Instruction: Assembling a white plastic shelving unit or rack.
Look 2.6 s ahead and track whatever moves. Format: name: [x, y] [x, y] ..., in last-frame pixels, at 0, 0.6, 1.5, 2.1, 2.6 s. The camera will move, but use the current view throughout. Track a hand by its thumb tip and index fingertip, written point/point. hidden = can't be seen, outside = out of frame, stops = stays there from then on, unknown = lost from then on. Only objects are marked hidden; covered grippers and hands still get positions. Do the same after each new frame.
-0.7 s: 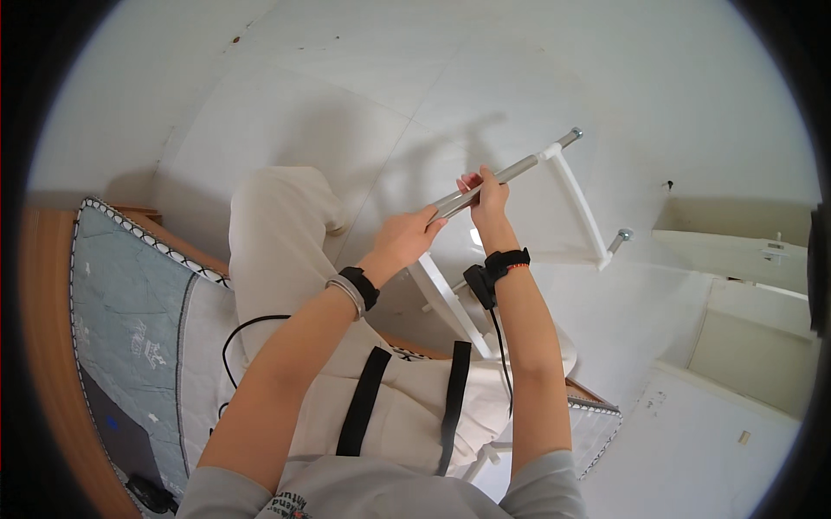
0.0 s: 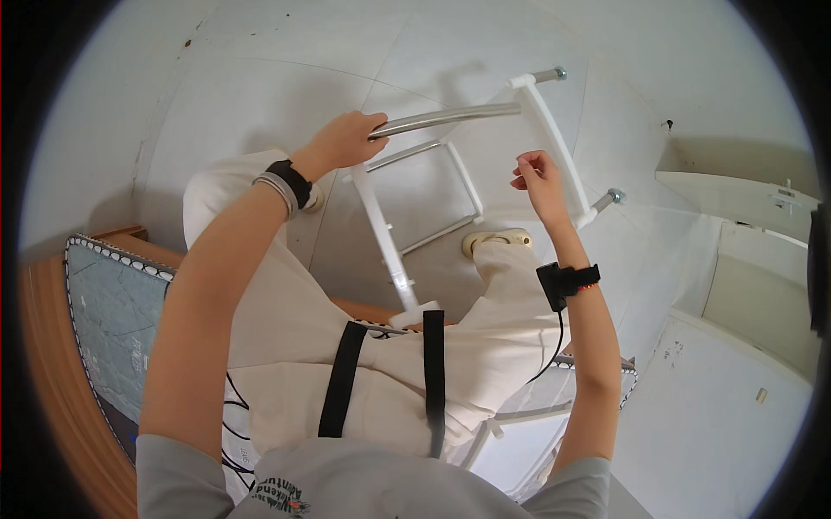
shiny metal tube: [444, 117] [448, 130] [477, 159] [462, 149] [461, 159]
partly assembled white plastic rack: [467, 201] [459, 208] [473, 233] [466, 225] [468, 222]
left hand: [385, 137]/[377, 130] [374, 145]/[364, 108] [397, 156]/[393, 122] [376, 151]/[377, 128] [374, 147]/[377, 128]
right hand: [521, 157]/[520, 160] [411, 141]/[410, 125] [421, 154]/[425, 149] [399, 154]/[402, 152] [400, 150]/[400, 150]

